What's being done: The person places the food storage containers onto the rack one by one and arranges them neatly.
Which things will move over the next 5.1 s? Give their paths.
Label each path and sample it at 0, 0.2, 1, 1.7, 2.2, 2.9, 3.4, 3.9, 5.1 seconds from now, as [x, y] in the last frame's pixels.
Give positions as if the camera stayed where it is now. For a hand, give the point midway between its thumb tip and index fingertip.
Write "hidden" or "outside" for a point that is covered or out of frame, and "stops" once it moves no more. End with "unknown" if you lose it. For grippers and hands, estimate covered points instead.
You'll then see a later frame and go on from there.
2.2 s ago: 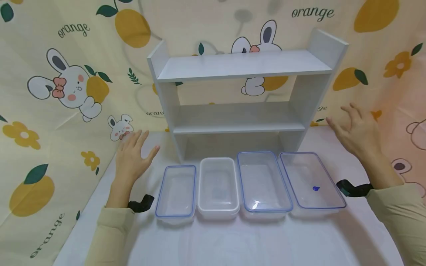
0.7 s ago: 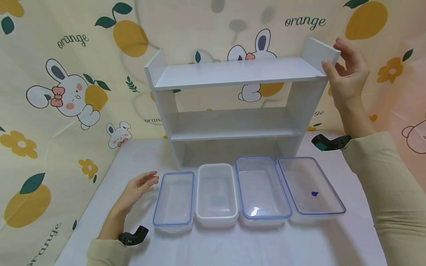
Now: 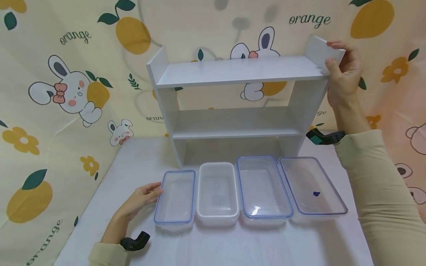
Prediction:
small clear container with blue-rimmed lid: [176, 199] [176, 199] [176, 199] [172, 190] [173, 181] [176, 171] [182, 166] [187, 160] [198, 140]
left hand: [166, 187] [167, 190] [168, 196] [163, 187] [164, 176] [165, 165] [170, 159] [174, 151] [182, 131]

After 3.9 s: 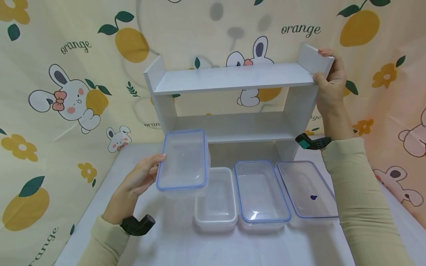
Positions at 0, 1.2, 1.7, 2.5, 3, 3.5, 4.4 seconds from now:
small clear container with blue-rimmed lid: [184, 164] [195, 144] [200, 134] [210, 116] [213, 103] [215, 90] [215, 76]
left hand: [171, 156] [179, 136] [183, 125] [187, 105] [189, 91] [189, 79] [188, 65]

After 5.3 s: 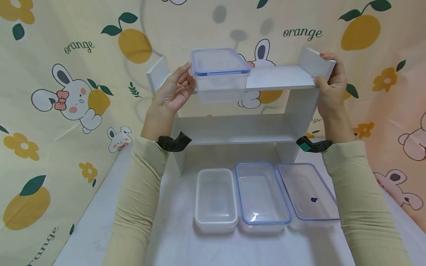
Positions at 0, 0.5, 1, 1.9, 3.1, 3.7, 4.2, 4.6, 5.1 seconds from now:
small clear container with blue-rimmed lid: [220, 73] [220, 72] [217, 68] [222, 67] [278, 63] stops
left hand: [195, 63] [197, 62] [195, 62] [206, 60] [262, 65] [257, 70] [256, 87] [255, 99] [244, 120]

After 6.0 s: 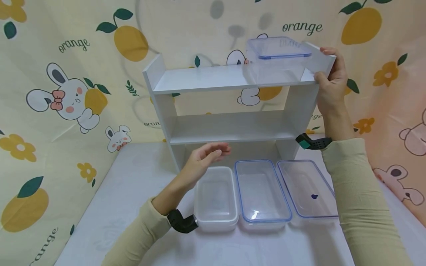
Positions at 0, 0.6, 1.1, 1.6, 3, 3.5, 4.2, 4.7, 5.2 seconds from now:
clear container with white lid: [216, 197] [216, 197] [216, 197] [216, 197] [216, 197] [215, 196] [213, 192] [212, 189] [210, 184]
left hand: [229, 149] [214, 163] [203, 174] [196, 180] [206, 197] [205, 196] [202, 192] [201, 190] [197, 185]

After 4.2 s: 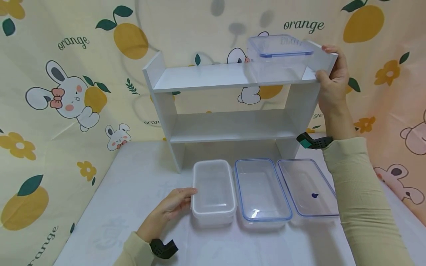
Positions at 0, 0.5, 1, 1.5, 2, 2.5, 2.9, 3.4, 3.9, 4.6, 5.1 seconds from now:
clear container with white lid: [214, 191] [213, 188] [210, 182] [208, 179] [208, 175] [207, 169] [205, 164] [205, 157] [207, 153] [208, 140] [205, 130]
left hand: [203, 191] [201, 189] [198, 183] [195, 179] [194, 174] [192, 168] [190, 162] [189, 155] [190, 149] [188, 135] [183, 124]

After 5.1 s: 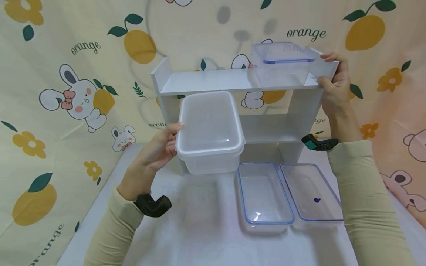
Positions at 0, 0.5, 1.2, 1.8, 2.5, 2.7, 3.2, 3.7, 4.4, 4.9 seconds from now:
clear container with white lid: [210, 132] [208, 122] [212, 107] [215, 95] [217, 87] [217, 85] [215, 81] [215, 79] [215, 77] [213, 74]
left hand: [189, 126] [185, 114] [187, 96] [189, 83] [191, 76] [190, 76] [190, 71] [189, 68] [189, 64] [188, 63]

